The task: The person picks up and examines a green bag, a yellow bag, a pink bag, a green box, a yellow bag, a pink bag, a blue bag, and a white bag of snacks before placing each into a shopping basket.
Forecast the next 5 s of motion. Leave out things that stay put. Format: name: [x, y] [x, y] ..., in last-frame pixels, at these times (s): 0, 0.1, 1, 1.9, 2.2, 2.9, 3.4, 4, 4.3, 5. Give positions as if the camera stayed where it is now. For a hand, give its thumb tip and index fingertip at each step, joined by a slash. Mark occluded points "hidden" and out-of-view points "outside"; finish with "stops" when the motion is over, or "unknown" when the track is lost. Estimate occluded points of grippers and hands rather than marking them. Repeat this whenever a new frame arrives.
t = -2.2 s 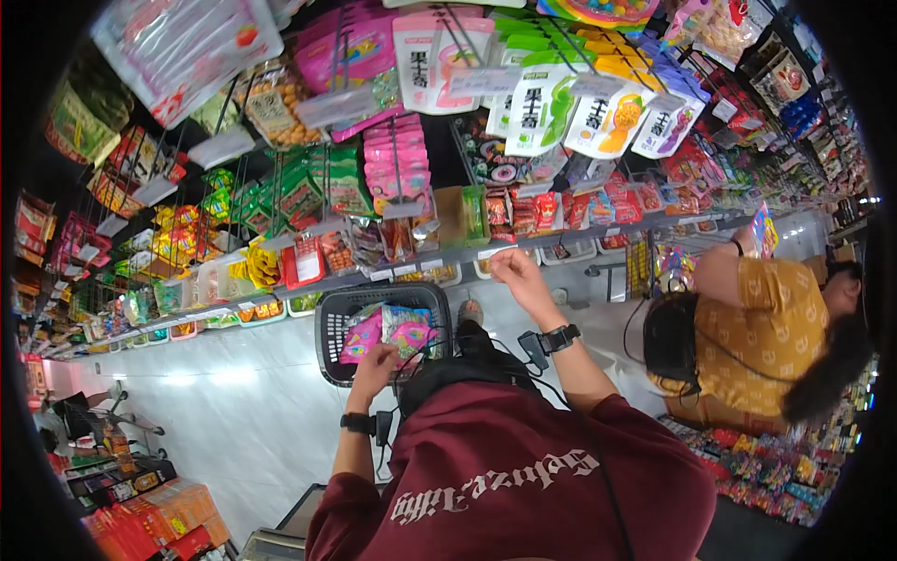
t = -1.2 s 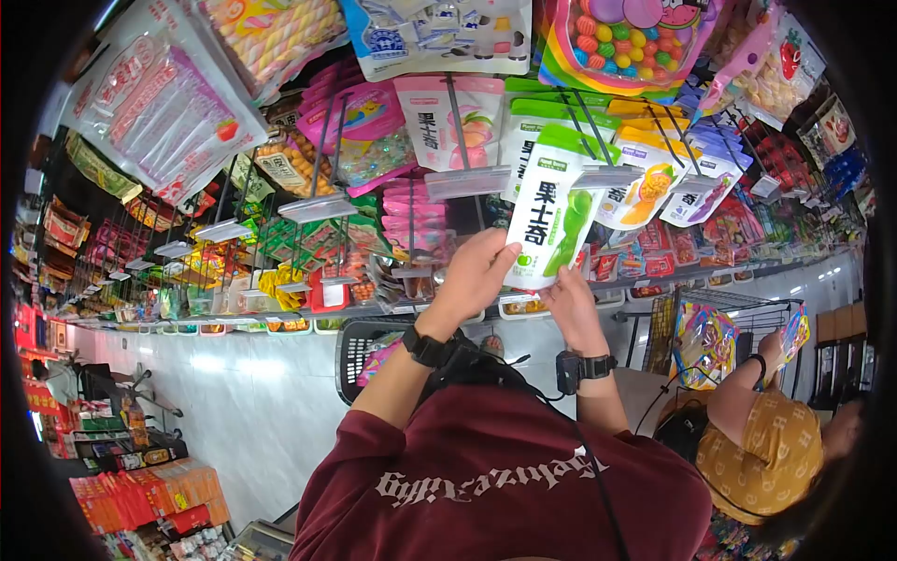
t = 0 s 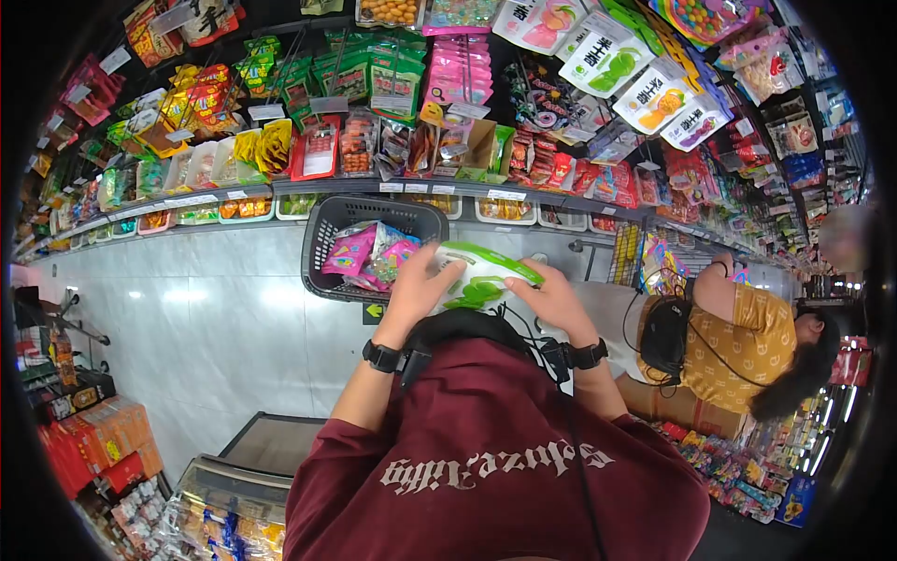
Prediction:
green and white candy bag: [479, 276] [481, 282] [497, 348] [390, 285] [389, 292] [377, 272] [383, 283] stops
left hand: [460, 265]/[455, 256] [465, 278]/[456, 268] [513, 360]/[508, 353] [355, 302]/[354, 296] [358, 297]/[355, 293] [340, 276]/[344, 277] [299, 360]/[305, 358] [305, 341]/[309, 339] [319, 350]/[322, 348] [368, 395]/[367, 390]
right hand: [509, 283]/[511, 273] [516, 286]/[519, 281] [565, 363]/[562, 358] [401, 291]/[402, 283] [397, 285]/[398, 281] [399, 239]/[397, 238] [418, 264]/[418, 267] [440, 315]/[439, 312] [460, 322]/[458, 321] [478, 339]/[474, 341]

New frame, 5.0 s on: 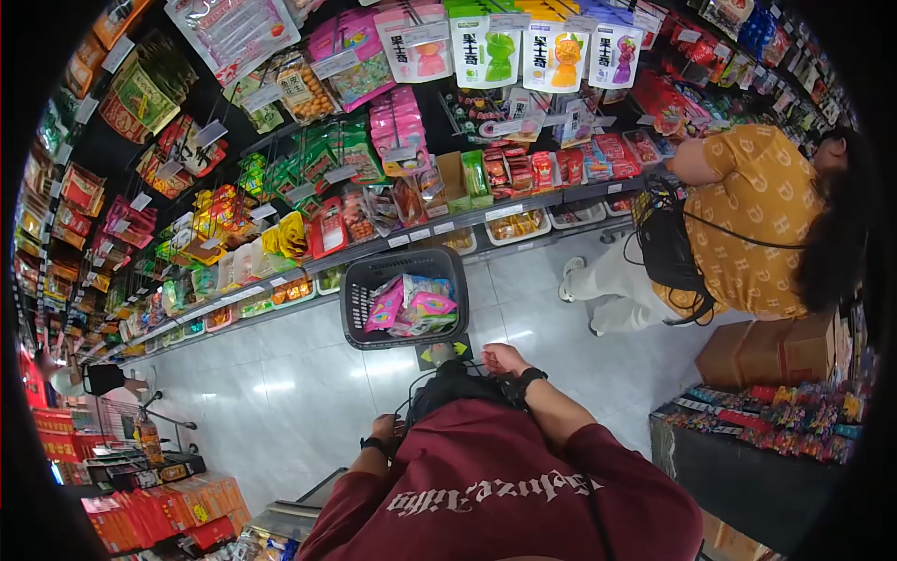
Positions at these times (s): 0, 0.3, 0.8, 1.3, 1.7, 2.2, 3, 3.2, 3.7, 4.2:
green and white candy bag: [488, 52] [488, 52] [488, 52] [488, 52] [488, 52] [492, 62] [482, 133] [445, 168] [443, 268] [500, 309]
left hand: [399, 419]/[400, 415] [390, 379]/[392, 378] [374, 385]/[378, 386] [349, 319]/[354, 319] [408, 143]/[410, 143] [455, 77]/[456, 79] [425, 142]/[430, 148] [390, 189]/[393, 186] [391, 252]/[398, 246] [471, 310]/[468, 304]
right hand: [484, 346]/[482, 349] [484, 303]/[483, 304] [459, 275]/[459, 276] [462, 161]/[460, 161] [499, 82]/[506, 73] [510, 78]/[507, 76] [490, 141]/[490, 132] [434, 183]/[436, 172] [440, 277]/[440, 260] [524, 307]/[531, 302]

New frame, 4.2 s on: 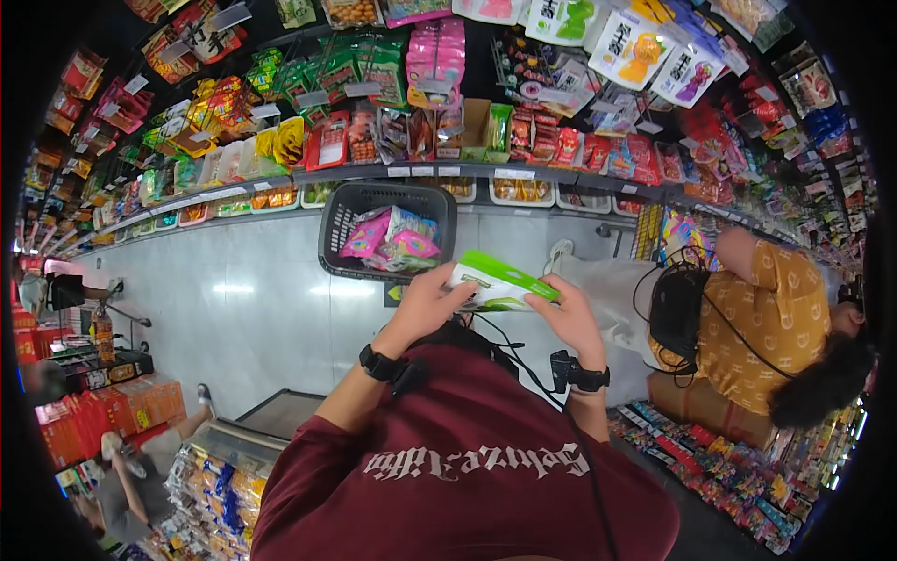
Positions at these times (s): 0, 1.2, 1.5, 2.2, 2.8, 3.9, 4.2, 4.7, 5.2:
green and white candy bag: [498, 283] [402, 272] [401, 267] [394, 241] [402, 259] stops
left hand: [475, 284]/[471, 275] [332, 274]/[332, 267] [328, 257]/[327, 251] [348, 225]/[347, 219] [340, 253]/[342, 253] [325, 303]/[328, 305] [335, 337]/[339, 337] [347, 364]/[350, 365] [362, 305]/[364, 306]
right hand: [530, 296]/[537, 291] [372, 255]/[376, 245] [367, 238]/[370, 231] [392, 208]/[393, 203] [403, 232]/[406, 231] [511, 311]/[512, 313] [536, 301]/[535, 300] [528, 354]/[528, 346] [541, 303]/[542, 296]

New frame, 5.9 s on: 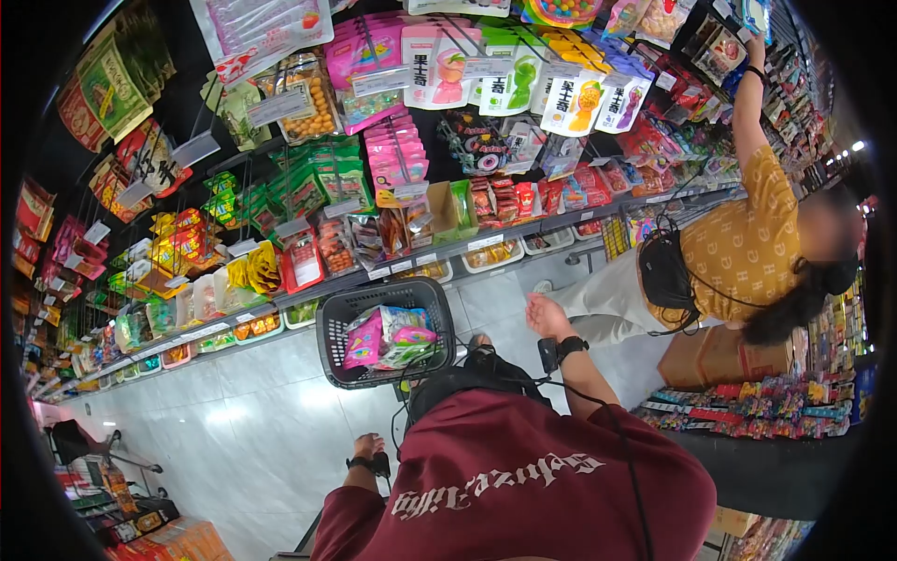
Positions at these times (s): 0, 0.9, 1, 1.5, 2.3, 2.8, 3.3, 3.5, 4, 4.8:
yellow and white candy bag: [573, 102] [570, 104] [569, 105] [593, 135] [473, 259] [491, 295] [503, 337] [491, 358] [452, 347] [416, 321]
left hand: [373, 432]/[378, 434] [539, 132]/[529, 118] [547, 122]/[532, 107] [589, 128]/[588, 130] [445, 284]/[440, 269] [464, 328]/[461, 311] [516, 345]/[507, 333] [510, 365]/[495, 357] [454, 362]/[451, 358] [373, 333]/[372, 331]
right hand: [534, 299]/[529, 294] [592, 123]/[605, 117] [591, 120]/[596, 114] [625, 140]/[622, 143] [482, 265]/[476, 246] [502, 313]/[497, 290] [554, 336]/[546, 323] [556, 340]/[553, 335] [497, 342]/[495, 338] [407, 308]/[407, 305]

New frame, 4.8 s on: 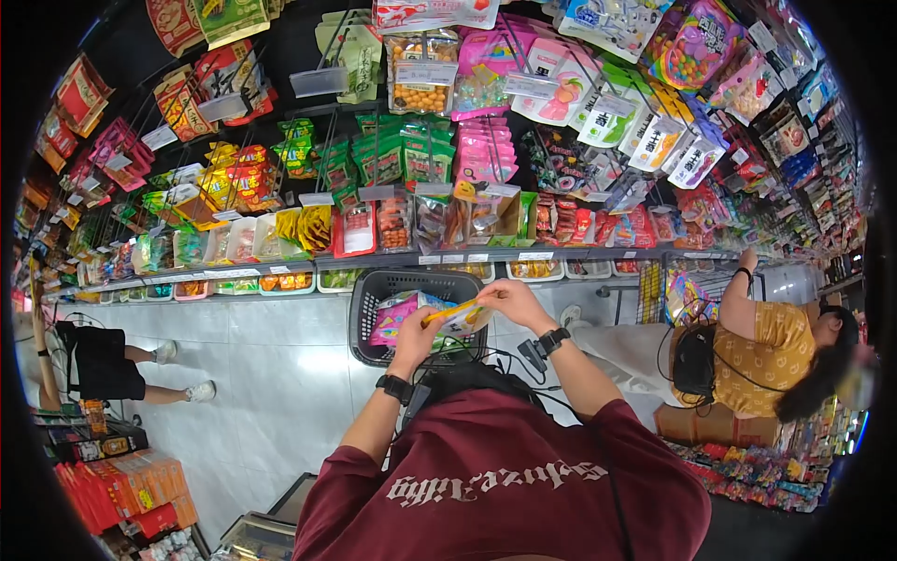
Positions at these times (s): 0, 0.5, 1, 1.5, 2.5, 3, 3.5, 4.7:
yellow and white candy bag: [460, 316] [438, 296] [431, 337] stops
left hand: [441, 319]/[439, 318] [437, 297]/[434, 294] [424, 325]/[425, 325] [363, 382]/[370, 379] [409, 417]/[413, 417] [427, 442]/[428, 442] [430, 400]/[431, 399] [410, 321]/[415, 323]
right hand: [481, 304]/[481, 301] [477, 275]/[477, 272] [467, 303]/[466, 303] [546, 294]/[545, 295] [584, 373]/[584, 375] [586, 397]/[586, 399] [589, 376]/[588, 378] [576, 243]/[571, 241]

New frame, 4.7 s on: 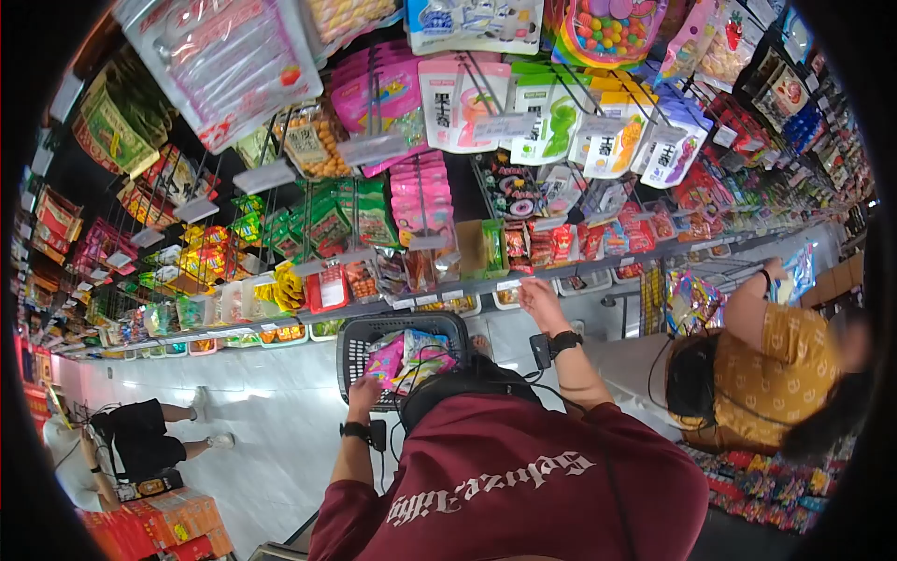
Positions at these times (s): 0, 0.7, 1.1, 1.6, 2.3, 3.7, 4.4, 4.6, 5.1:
pink and white peach candy bag: [462, 105] [462, 105] [471, 114] [484, 132] [470, 277] [523, 438] [439, 463] [409, 463] [367, 468]
left hand: [372, 378]/[377, 379] [434, 158]/[416, 150] [447, 151]/[448, 152] [462, 175]/[454, 169] [452, 314]/[448, 292] [503, 457]/[498, 441] [425, 463]/[426, 447] [400, 464]/[402, 447] [365, 457]/[367, 448]
right hand: [526, 285]/[521, 282] [488, 155]/[505, 133] [496, 149]/[491, 148] [507, 184]/[502, 170] [508, 304]/[497, 292] [546, 442]/[534, 427] [475, 466]/[468, 446] [451, 467]/[445, 450] [412, 452]/[409, 446]

